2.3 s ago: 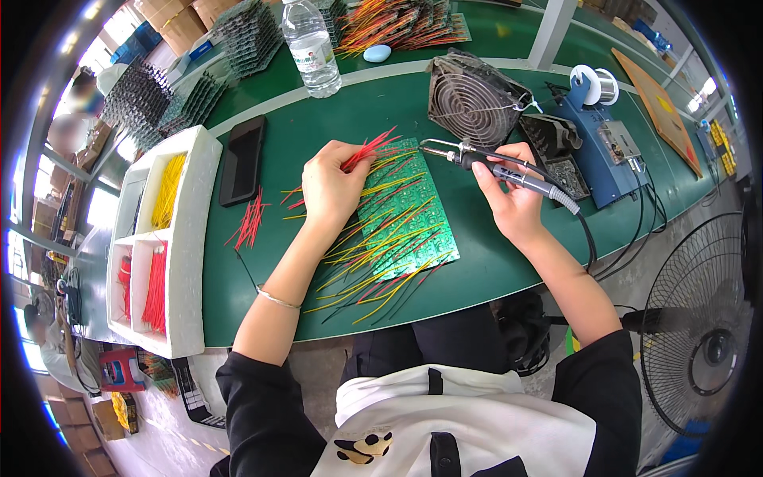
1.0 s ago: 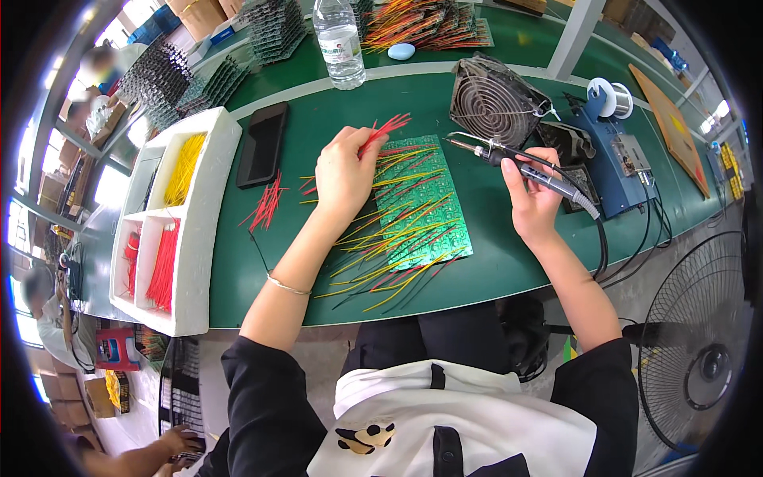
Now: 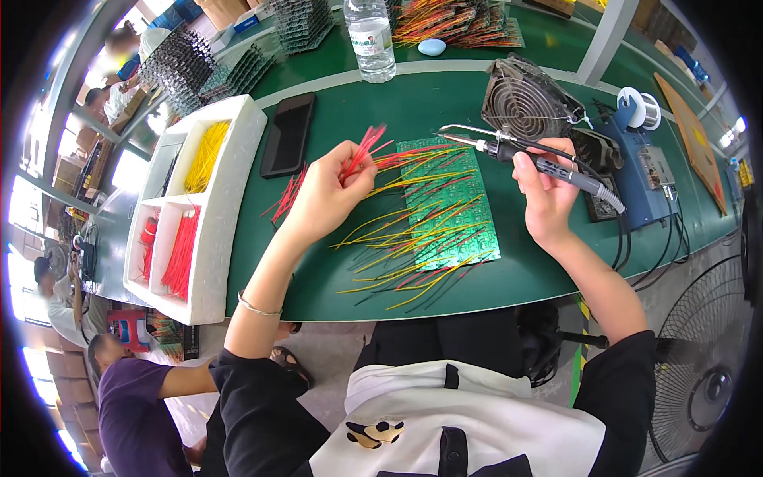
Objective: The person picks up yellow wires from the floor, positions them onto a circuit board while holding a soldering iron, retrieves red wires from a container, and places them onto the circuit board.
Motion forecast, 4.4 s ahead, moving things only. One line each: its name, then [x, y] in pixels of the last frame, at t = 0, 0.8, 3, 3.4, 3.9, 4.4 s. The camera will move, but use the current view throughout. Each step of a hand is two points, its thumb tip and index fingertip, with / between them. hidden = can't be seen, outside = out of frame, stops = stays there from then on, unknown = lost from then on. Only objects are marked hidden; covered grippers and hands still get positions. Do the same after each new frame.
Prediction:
soldering iron: [542, 165] [515, 188] [516, 185] [553, 173] [554, 179] [549, 180]
bundle of red wires: [361, 153] [359, 179] [359, 174] [338, 149] [374, 141] [392, 175]
left hand: [373, 167]/[365, 172] [370, 190]/[373, 185] [372, 182]/[369, 181] [335, 153]/[341, 161] [380, 158]/[373, 163] [395, 185]/[398, 177]
right hand: [515, 162]/[533, 150] [500, 192]/[512, 176] [504, 187]/[511, 173] [544, 169]/[551, 161] [533, 176]/[544, 168] [532, 181]/[543, 170]

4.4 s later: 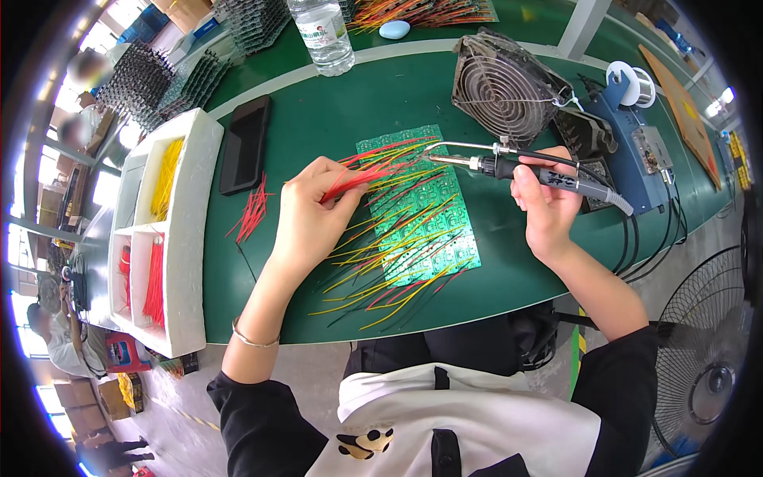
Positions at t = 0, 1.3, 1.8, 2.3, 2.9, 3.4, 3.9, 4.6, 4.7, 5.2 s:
soldering iron: [534, 173] [515, 180] [511, 182] [512, 183] [517, 181] [535, 172] [547, 171] [542, 177] [540, 177] [534, 178]
bundle of red wires: [355, 180] [355, 176] [355, 177] [359, 183] [359, 182] [339, 169] [343, 173] [372, 174] stops
left hand: [360, 190]/[362, 181] [348, 182]/[355, 172] [350, 181]/[356, 171] [350, 186]/[358, 172] [349, 185]/[358, 171] [327, 176]/[341, 160] [346, 182]/[340, 178] [371, 181]/[376, 170] stops
right hand: [515, 176]/[527, 162] [495, 185]/[501, 168] [492, 188]/[499, 169] [493, 189]/[499, 170] [501, 186]/[506, 168] [524, 169]/[527, 160] [534, 168]/[540, 156] [517, 177]/[529, 166] [519, 176]/[528, 166] [513, 176]/[521, 166]

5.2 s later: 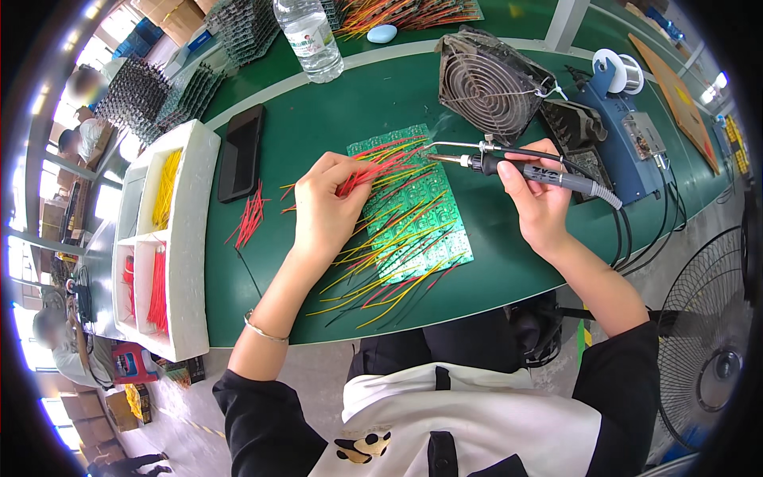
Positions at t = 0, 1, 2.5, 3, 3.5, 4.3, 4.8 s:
soldering iron: [522, 171] [519, 176] [520, 175] [522, 175] [536, 171] [558, 164] [554, 169]
bundle of red wires: [364, 175] [365, 175] [367, 171] [370, 172] [370, 173] [344, 152] [357, 157]
left hand: [366, 178]/[370, 166] [369, 177]/[373, 166] [367, 176]/[372, 163] [361, 181]/[376, 164] [361, 180]/[374, 163] [351, 165]/[347, 161] [372, 164]/[374, 156]

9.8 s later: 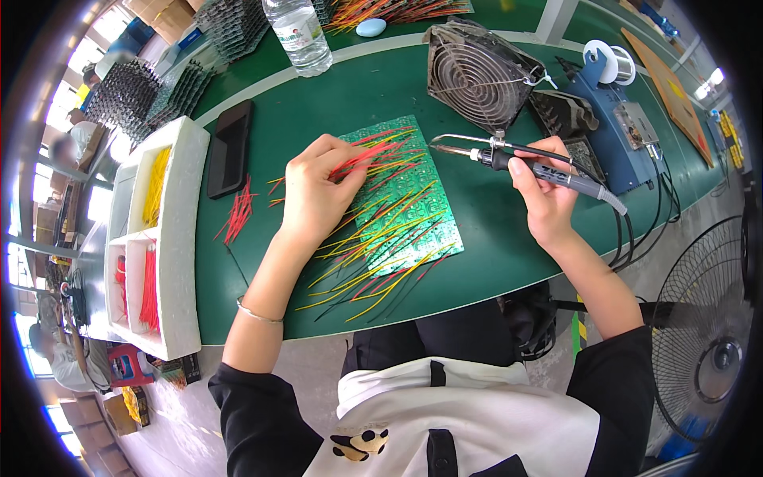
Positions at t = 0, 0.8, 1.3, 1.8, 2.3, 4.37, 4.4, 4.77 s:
soldering iron: [532, 168] [525, 188] [535, 193] [510, 215] [496, 219] [477, 224] [481, 225] [491, 224]
bundle of red wires: [359, 160] [343, 217] [349, 217] [332, 203] stops
left hand: [360, 163]/[364, 154] [343, 218]/[341, 213] [346, 221]/[349, 211] [332, 209]/[339, 196] [326, 213]/[334, 201] [322, 215]/[329, 201] stops
right hand: [510, 165]/[520, 157] [514, 181]/[521, 172] [528, 187]/[538, 177] [494, 209]/[506, 200] [477, 216]/[491, 206] [457, 224]/[471, 211] [460, 223]/[474, 211] [472, 220]/[489, 208]

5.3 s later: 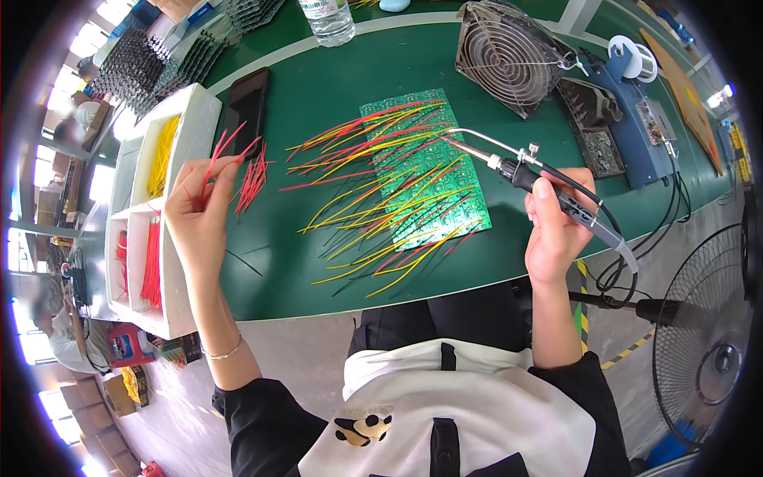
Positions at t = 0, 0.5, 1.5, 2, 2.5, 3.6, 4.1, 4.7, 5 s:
soldering iron: [552, 192] [541, 198] [532, 203] [531, 204] [526, 203] [546, 201] [553, 198] [558, 202] [554, 204]
bundle of red wires: [221, 153] [364, 173] [374, 168] [377, 174] [380, 172] [381, 178] [355, 167] [377, 154] [383, 159]
left hand: [245, 170]/[248, 163] [373, 177]/[377, 168] [373, 175]/[381, 159] [373, 178]/[383, 165] [373, 175]/[385, 162] [375, 179]/[385, 165] [367, 171]/[369, 158] [392, 160]/[392, 152] [397, 165]/[399, 156]
right hand: [537, 185]/[542, 176] [522, 189]/[537, 183] [515, 195]/[530, 189] [513, 197]/[529, 191] [505, 195]/[520, 189] [529, 192]/[538, 184] [538, 184]/[550, 182] [543, 188]/[555, 188] [539, 190]/[551, 190]

